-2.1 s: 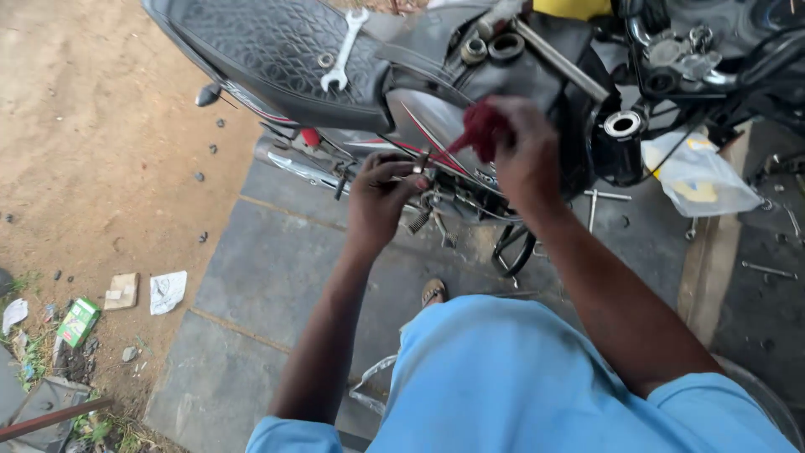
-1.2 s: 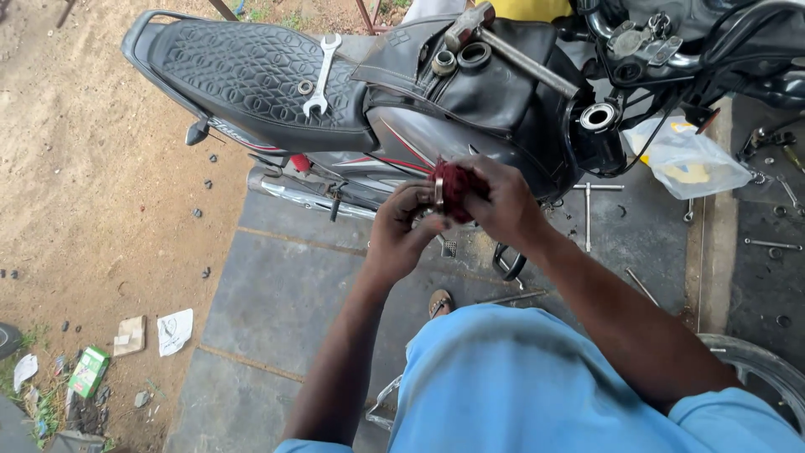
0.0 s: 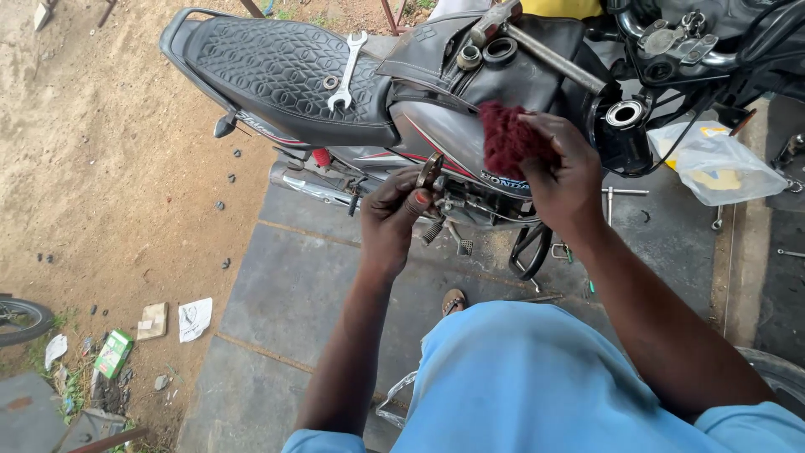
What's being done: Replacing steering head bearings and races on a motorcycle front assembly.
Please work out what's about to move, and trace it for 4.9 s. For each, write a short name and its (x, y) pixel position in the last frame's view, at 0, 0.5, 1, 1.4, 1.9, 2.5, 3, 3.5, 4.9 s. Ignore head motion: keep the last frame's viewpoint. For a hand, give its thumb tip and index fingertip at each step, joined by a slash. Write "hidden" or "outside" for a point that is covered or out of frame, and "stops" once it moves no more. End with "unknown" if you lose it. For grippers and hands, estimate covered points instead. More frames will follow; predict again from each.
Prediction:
dark red cotton rag: (509, 138) (470, 172) (462, 167) (468, 168) (483, 178) (468, 178) (482, 183) (493, 193) (495, 196)
steel bearing race ring: (430, 171) (451, 187) (449, 188) (456, 186) (464, 184) hidden hidden (470, 184) (476, 208)
left hand: (426, 189)/(430, 169) (448, 229)/(455, 191) (456, 200)/(456, 179) (450, 178)/(458, 174) (469, 222)/(463, 197) (451, 191)/(459, 171) (471, 213)/(471, 196) (469, 209)/(465, 191) (459, 231)/(472, 220)
right hand: (528, 150)/(525, 121) (471, 187)/(464, 163) (481, 175)/(460, 147) (462, 179)/(473, 143) (488, 184)/(483, 166) (477, 200)/(470, 167) (496, 205)/(475, 174) (498, 189)/(486, 175) (483, 216)/(488, 172)

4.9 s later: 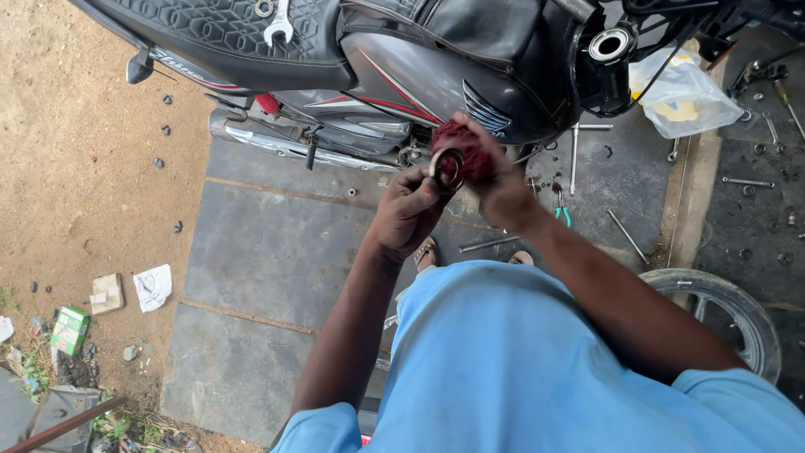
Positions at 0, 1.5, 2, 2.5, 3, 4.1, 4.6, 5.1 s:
dark red cotton rag: (465, 148) (514, 129) (534, 64) outside outside hidden hidden hidden
steel bearing race ring: (447, 167) (439, 165) (408, 216) (357, 135) outside (606, 26) stops
metal-handled sledge hammer: (576, 6) (576, 6) (576, 6) (576, 6) outside (748, 136) (738, 141) (741, 128)
left hand: (428, 196)/(442, 181) (404, 158)/(460, 152) (427, 219)/(396, 213) (382, 146)/(359, 131) (485, 8)/outside (601, 43)/(595, 20) unknown
right hand: (453, 175)/(458, 122) (523, 136)/(514, 107) (559, 68)/(560, 37) outside outside (737, 153)/(737, 165) (730, 157)/(732, 168) (722, 143)/(725, 156)

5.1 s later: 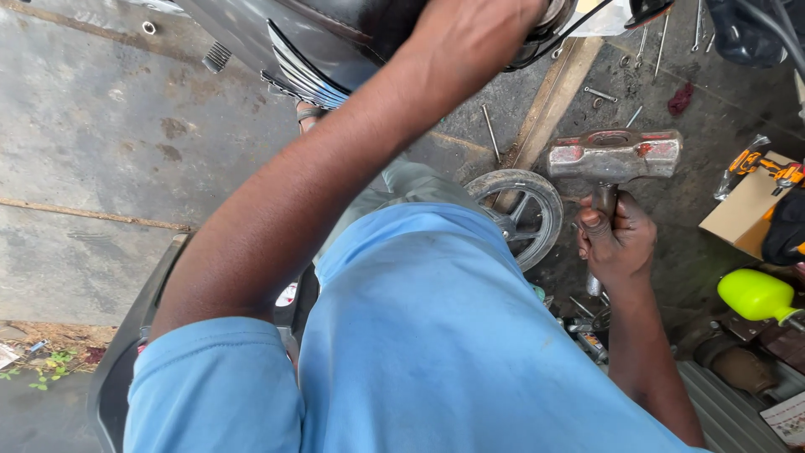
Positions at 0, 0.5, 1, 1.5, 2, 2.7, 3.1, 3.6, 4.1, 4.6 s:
metal-handled sledge hammer: (611, 174) (684, 124) outside outside outside outside outside outside outside outside
right hand: (587, 210)/(585, 206) (635, 170)/(637, 158) (711, 35)/(720, 43) (653, 46)/(653, 39) (594, 15)/outside outside outside outside outside outside

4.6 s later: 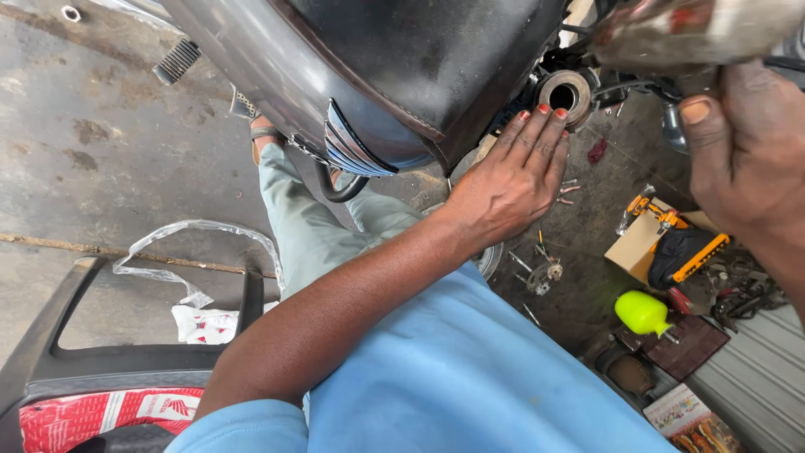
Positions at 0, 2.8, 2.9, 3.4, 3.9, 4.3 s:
metal-handled sledge hammer: (698, 38) (697, 139) (639, 128) (633, 101) (671, 95) (793, 92)
left hand: (543, 172)/(557, 131) (560, 43)/(570, 24) (607, 42)/(618, 21) (585, 37)/(610, 16) (628, 8)/(634, 4) (610, 3)/(613, 5)
right hand: (668, 101)/(672, 55) (660, 187)/(673, 167) (639, 184)/(660, 168) (628, 153)/(649, 119) (665, 155)/(686, 124) (795, 155)/(774, 158)

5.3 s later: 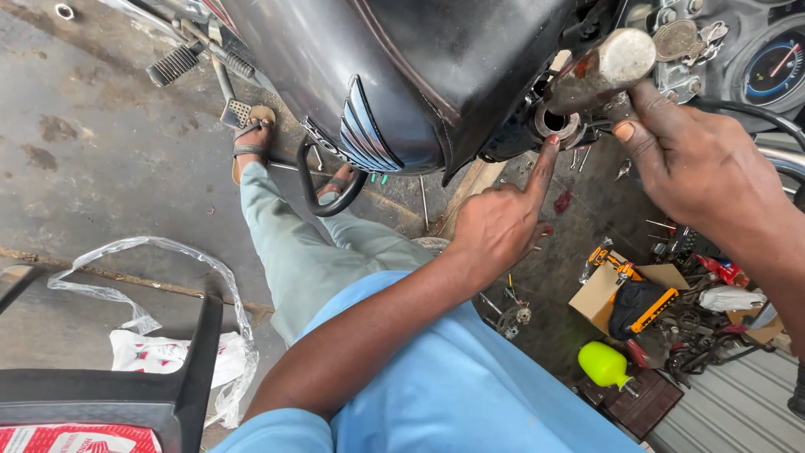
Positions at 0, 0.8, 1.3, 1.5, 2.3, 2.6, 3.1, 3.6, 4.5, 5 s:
dark red cotton rag: outside outside outside outside outside outside (676, 118) (584, 90) (582, 101) (560, 98)
metal-handled sledge hammer: (604, 78) (609, 54) (643, 59) (715, 100) (448, 313) (432, 302) (431, 326) (450, 331) (434, 327) (453, 313)
left hand: (547, 232)/(547, 137) (524, 196)/(552, 131) (522, 202)/(549, 132) (513, 209)/(542, 138) (507, 41)/outside outside (676, 122)/(724, 109) (558, 108)/(595, 104) (557, 124)/(573, 108) (549, 116)/(548, 101)
right hand: (620, 129)/(628, 84) (624, 103)/(630, 68) (651, 108)/(653, 105) (706, 144)/(688, 144) (446, 325)/(445, 328) (428, 318)/(425, 321) (431, 330)/(426, 332) (450, 335)/(441, 345) (432, 325)/(426, 343) (453, 320)/(443, 329)

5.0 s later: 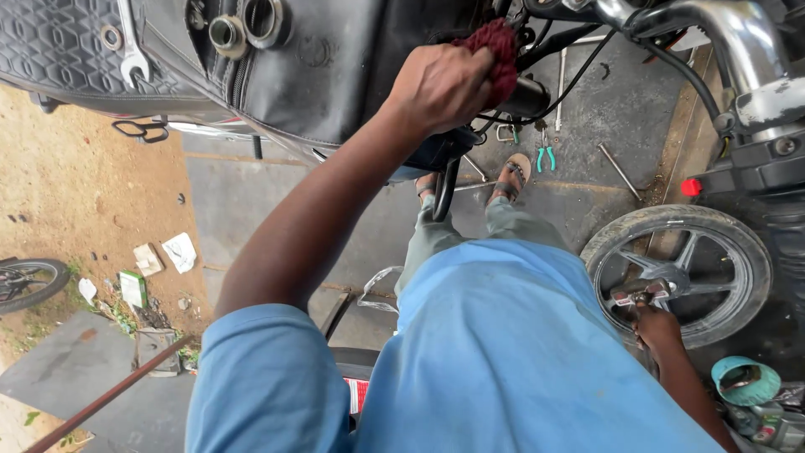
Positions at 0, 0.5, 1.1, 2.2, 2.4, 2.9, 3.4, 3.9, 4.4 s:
dark red cotton rag: (494, 60) (463, 109) (465, 62) (477, 60) (487, 61) (454, 46) (454, 44) (342, 71) (275, 235)
metal-handled sledge hammer: (639, 296) (632, 297) (635, 304) (642, 299) (645, 289) (642, 308) (639, 309) (624, 299) (608, 316)
left hand: (482, 85)/(473, 76) (453, 106)/(438, 124) (463, 112)/(481, 73) (470, 78)/(467, 61) (474, 90)/(488, 60) (456, 104)/(460, 80) (457, 89)/(451, 89) (330, 114)/(354, 86) (256, 253)/(240, 247)
right hand: (638, 304)/(630, 316) (626, 301)/(623, 314) (628, 322)/(633, 313) (633, 320)/(638, 312) (641, 291)/(634, 307) (630, 324)/(636, 311) (631, 315)/(635, 324) (622, 301)/(619, 314) (604, 317)/(598, 332)

